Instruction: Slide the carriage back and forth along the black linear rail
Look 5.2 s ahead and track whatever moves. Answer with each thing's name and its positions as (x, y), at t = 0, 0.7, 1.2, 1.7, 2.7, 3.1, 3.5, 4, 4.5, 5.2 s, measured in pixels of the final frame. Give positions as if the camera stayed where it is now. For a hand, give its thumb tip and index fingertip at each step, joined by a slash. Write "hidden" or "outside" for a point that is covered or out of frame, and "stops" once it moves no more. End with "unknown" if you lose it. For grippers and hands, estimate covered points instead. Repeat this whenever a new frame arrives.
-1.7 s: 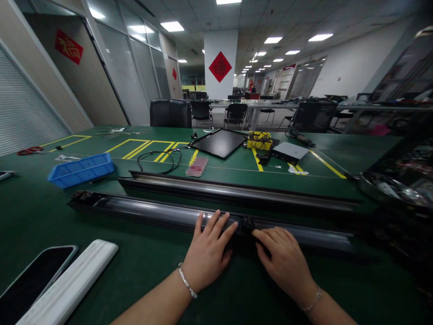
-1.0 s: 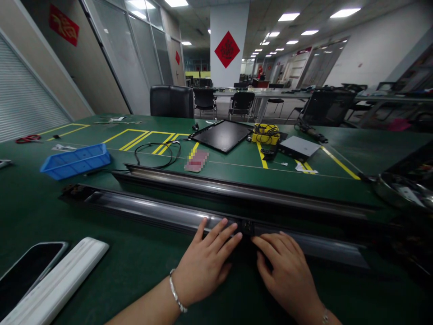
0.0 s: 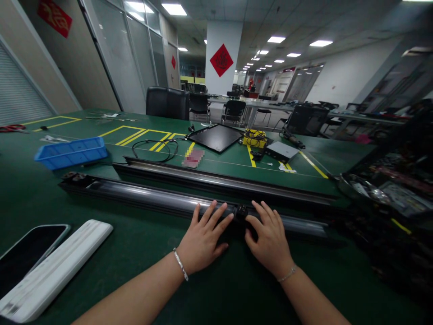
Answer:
left hand: (227, 242)/(233, 216) (223, 231)/(232, 211) stops
right hand: (251, 228)/(246, 221) (252, 229)/(245, 220) (252, 229)/(245, 223) (251, 228)/(246, 223) (259, 230)/(248, 222) (260, 229)/(249, 223) stops

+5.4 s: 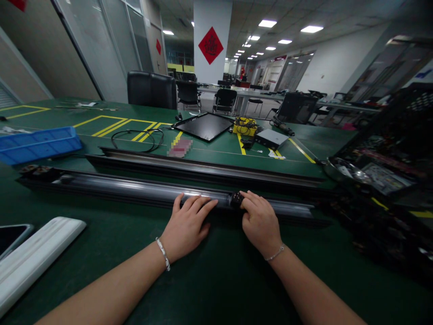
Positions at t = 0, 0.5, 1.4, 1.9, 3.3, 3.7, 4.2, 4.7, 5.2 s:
right hand: (250, 212)/(239, 210) (250, 211)/(239, 210) (251, 211)/(241, 210) (251, 211)/(242, 211) (240, 206)/(245, 197) (237, 202)/(243, 191) (238, 202)/(242, 195) stops

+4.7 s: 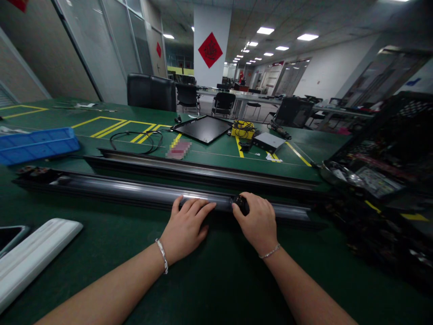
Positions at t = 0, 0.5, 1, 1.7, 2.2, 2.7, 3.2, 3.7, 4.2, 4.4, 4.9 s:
small black roller carriage: (240, 204) (242, 204) (245, 205) (246, 204) (247, 204) (248, 204) (249, 204) (251, 203) stops
right hand: (236, 205)/(240, 198) (238, 205)/(242, 198) (241, 205)/(244, 198) (241, 204)/(243, 195) (241, 204)/(245, 199) (241, 204)/(247, 198) (243, 204)/(248, 198) (244, 204)/(251, 198) (246, 204)/(252, 197) (247, 204)/(252, 197) (246, 204)/(254, 200)

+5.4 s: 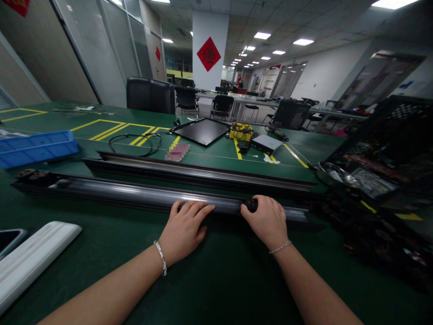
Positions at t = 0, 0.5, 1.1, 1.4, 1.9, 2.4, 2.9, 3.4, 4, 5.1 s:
small black roller carriage: (252, 205) (252, 205) (251, 206) (250, 206) (256, 207) (257, 206) (258, 207) (258, 207) (263, 208) (267, 208)
right hand: (245, 206)/(252, 202) (246, 205)/(252, 201) (260, 222)/(255, 213) (259, 225)/(256, 215) (260, 223)/(259, 215) (268, 226)/(262, 215) (273, 227)/(264, 213) (272, 225)/(264, 214) (277, 224)/(270, 215) (281, 223)/(274, 217)

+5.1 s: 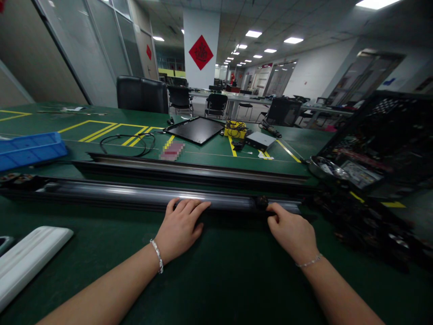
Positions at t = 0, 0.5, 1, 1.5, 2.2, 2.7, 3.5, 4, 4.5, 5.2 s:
small black roller carriage: (262, 202) (261, 203) (261, 203) (263, 203) (264, 203) (267, 204) (268, 203) (270, 204) (273, 203) (277, 205)
right hand: (276, 216)/(269, 211) (276, 216)/(266, 212) (276, 217)/(267, 212) (276, 217)/(268, 213) (277, 217)/(269, 212) (278, 217)/(271, 213) (279, 217)/(272, 212) (282, 216)/(275, 213) (284, 216)/(278, 213) (288, 215)/(283, 214)

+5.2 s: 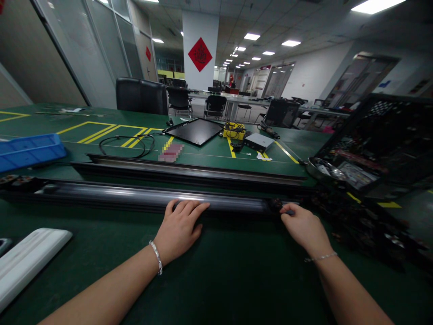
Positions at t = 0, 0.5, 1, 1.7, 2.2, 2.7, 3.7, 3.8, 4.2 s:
small black roller carriage: (275, 206) (281, 206) (285, 206) (293, 206) (296, 206) (299, 206) (307, 205) (304, 205) (316, 206)
right hand: (286, 216)/(281, 215) (288, 216)/(285, 216) (293, 216)/(289, 217) (301, 215)/(295, 217) (302, 214)/(298, 215) (306, 214)/(302, 216) (296, 203)/(306, 196) (292, 204)/(301, 197) (305, 205)/(314, 200)

